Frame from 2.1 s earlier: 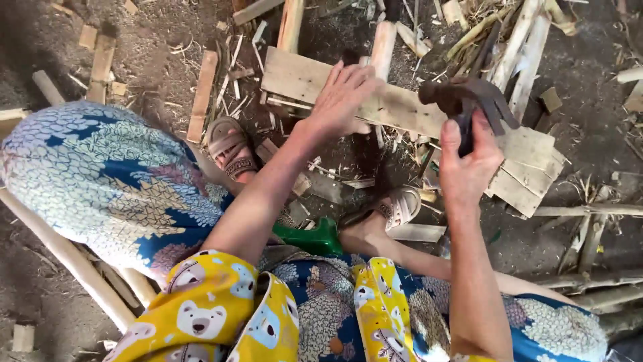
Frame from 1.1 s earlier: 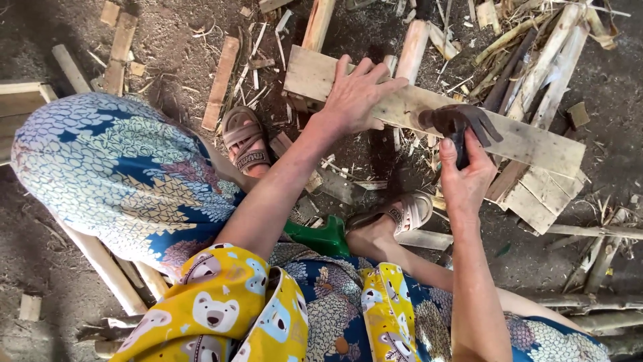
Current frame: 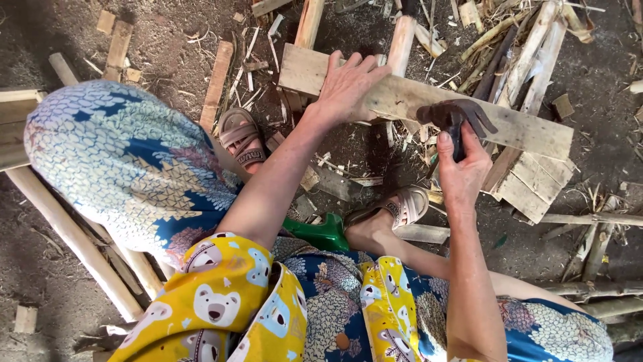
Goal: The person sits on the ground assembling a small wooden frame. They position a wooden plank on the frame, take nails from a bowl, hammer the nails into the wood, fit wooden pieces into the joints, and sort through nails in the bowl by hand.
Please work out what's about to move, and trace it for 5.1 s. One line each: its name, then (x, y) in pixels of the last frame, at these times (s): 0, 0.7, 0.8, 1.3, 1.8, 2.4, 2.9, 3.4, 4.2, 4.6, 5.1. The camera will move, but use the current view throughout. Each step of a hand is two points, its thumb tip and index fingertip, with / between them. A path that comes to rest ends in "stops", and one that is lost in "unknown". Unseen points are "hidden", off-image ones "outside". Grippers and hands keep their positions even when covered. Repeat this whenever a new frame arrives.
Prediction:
claw hammer: (454, 115) (439, 118) (437, 116) (437, 109) (459, 76) (428, 93) (511, 87) (445, 99) (467, 83) (532, 54) (535, 55)
left hand: (366, 113)/(388, 71) (368, 109)/(385, 73) (366, 107)/(386, 69) (367, 102)/(387, 70) (363, 94)/(385, 71) (362, 97)/(384, 75) (360, 98)/(387, 72) (362, 104)/(386, 74) (362, 98)/(386, 66) (357, 93)/(387, 70) (362, 97)/(388, 66)
right hand: (440, 134)/(454, 121) (433, 134)/(449, 118) (431, 133)/(447, 115) (438, 126)/(445, 114) (448, 107)/(459, 92) (437, 107)/(449, 92) (497, 108)/(490, 110) (443, 120)/(447, 112) (464, 107)/(463, 102) (501, 103)/(518, 80) (521, 90)/(511, 89)

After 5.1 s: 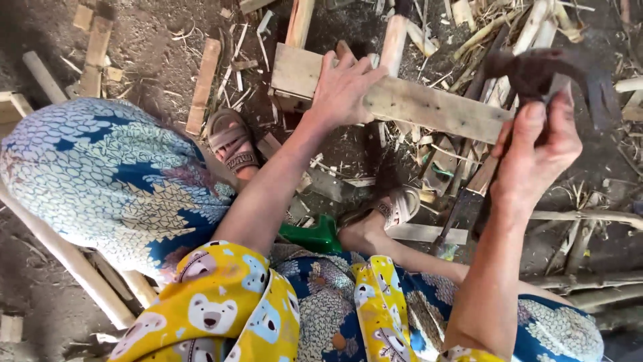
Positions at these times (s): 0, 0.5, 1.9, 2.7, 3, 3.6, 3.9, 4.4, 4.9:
claw hammer: (543, 72) (510, 80) (430, 168) (409, 177) stops
wooden stool frame with long plank: (390, 98) (387, 97) (392, 98) (389, 96) (376, 92) (374, 87) (377, 87) (387, 92) (381, 95)
left hand: (359, 102)/(385, 71) (357, 101)/(384, 72) (358, 108)/(381, 73) (365, 126)/(382, 64) (303, 39)/(279, 18) (289, 26)/(304, 41) (295, 26)/(310, 31) (328, 58)/(322, 42) (311, 57)/(308, 46)
right hand: (525, 104)/(513, 101) (480, 114)/(485, 103) (417, 178)/(420, 174) (407, 138)/(416, 123) (412, 114)/(401, 109) (450, 81)/(425, 77) (459, 80)/(445, 85) (474, 84)/(448, 98) (458, 80)/(437, 95)

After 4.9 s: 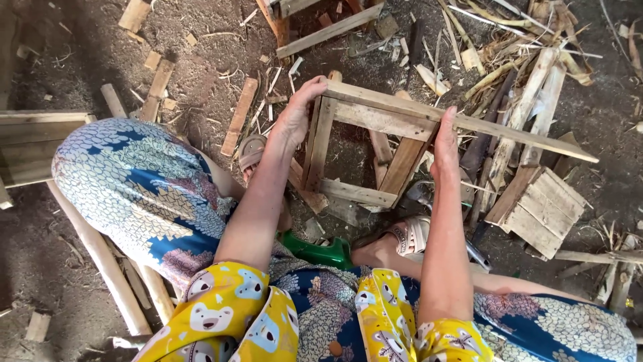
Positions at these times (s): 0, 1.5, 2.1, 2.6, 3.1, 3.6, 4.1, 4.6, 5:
wooden stool frame with long plank: (387, 119) (393, 116) (384, 122) (386, 123) (380, 128) (386, 141) (390, 134) (401, 124) (402, 144)
left hand: (324, 85)/(323, 77) (317, 92)/(321, 75) (311, 105)/(317, 95) (317, 103)/(321, 90) (318, 95)/(330, 93) (325, 107)/(334, 105) (327, 100)/(333, 92) (330, 104)/(329, 77) (328, 129)/(331, 103)
right hand: (455, 105)/(441, 120) (447, 117)/(433, 114) (440, 113)/(430, 114) (430, 111)/(426, 110) (447, 83)/(442, 100) (454, 109)/(442, 125) (453, 105)/(443, 117) (437, 125)/(437, 109) (434, 145)/(430, 148)

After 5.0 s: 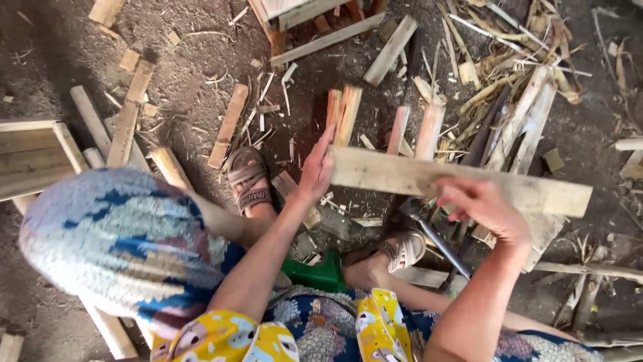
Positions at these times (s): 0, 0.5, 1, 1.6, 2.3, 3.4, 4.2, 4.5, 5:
wooden stool frame with long plank: (407, 175) (384, 145) (370, 130) (397, 134) (398, 147) (386, 139) (399, 140) stops
short wooden slat: (391, 50) (391, 50) (389, 28) (377, 83) (370, 128) (345, 115) (348, 107) stops
left hand: (329, 152)/(333, 124) (327, 137)/(333, 106) (335, 131)/(335, 101) (334, 115)/(337, 91) (347, 137)/(344, 105) (326, 130)/(319, 103) (326, 122)/(326, 105) (328, 128)/(330, 108) (328, 127)/(323, 93)
right hand: (441, 183)/(435, 182) (395, 56)/(397, 57) (369, 51)/(381, 52) (377, 77)/(381, 72) (364, 128)/(355, 125) (325, 72)/(312, 62) (476, 77)/(478, 67) (443, 77)/(459, 59) (418, 95)/(427, 88)

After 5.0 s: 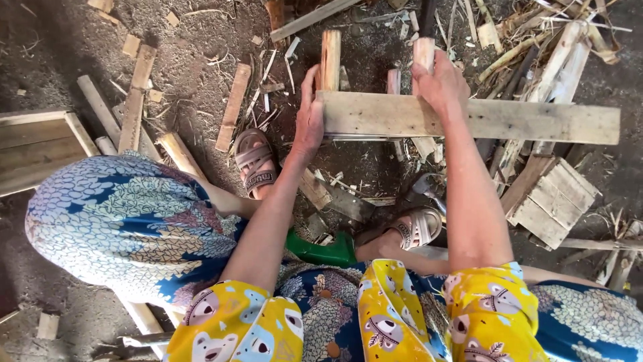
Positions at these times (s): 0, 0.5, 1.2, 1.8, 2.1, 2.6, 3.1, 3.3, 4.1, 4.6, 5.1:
wooden stool frame with long plank: (402, 115) (385, 113) (389, 114) (391, 112) (386, 115) (381, 112) (399, 130) (400, 128) (401, 106) (389, 107) (399, 103)
short wooden slat: (345, 79) (345, 79) (357, 62) (344, 82) (332, 59) (313, 86) (328, 72) (329, 70) (350, 79) (346, 69) (338, 71)
left hand: (322, 101)/(317, 66) (318, 87)/(319, 64) (323, 99)/(322, 74) (320, 105)/(317, 80) (317, 108)/(320, 97) (320, 109)/(320, 100) (345, 121)/(345, 111) (343, 123)/(343, 112) (294, 50)/(311, 59) (302, 52)/(311, 64) (324, 60)/(319, 61)
right hand: (418, 65)/(428, 58) (352, 64)/(348, 61) (365, 57)/(373, 48) (340, 82)/(349, 72) (349, 59)/(352, 49) (327, 79)/(327, 73) (360, 67)/(359, 66) (367, 68)/(371, 62) (371, 66)/(368, 68) (361, 55)/(357, 50) (347, 72)/(341, 61)

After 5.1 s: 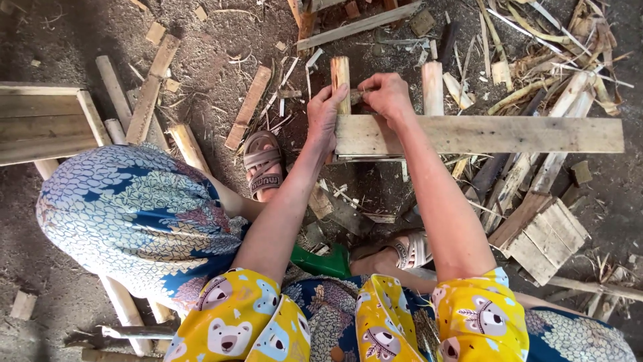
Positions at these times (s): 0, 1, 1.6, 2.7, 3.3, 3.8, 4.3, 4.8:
wooden stool frame with long plank: (414, 135) (422, 140) (420, 148) (416, 153) (423, 153) (424, 155) (426, 151) (423, 146)
short wooden slat: (357, 97) hidden (354, 110) hidden hidden hidden hidden hidden
left hand: (345, 86)/(340, 85) (352, 95)/(346, 90) (351, 102)/(346, 98) (347, 183)/(338, 124) (346, 184)/(342, 131) (350, 164)/(346, 138) (337, 145)/(347, 133) (339, 145)/(348, 135)
right hand: (365, 98)/(361, 87) (356, 158)/(359, 104) (363, 175)/(358, 129) (356, 183)/(360, 130) (362, 179)/(360, 132) (369, 174)/(358, 131) (368, 177)/(357, 132) (357, 163)/(350, 120)

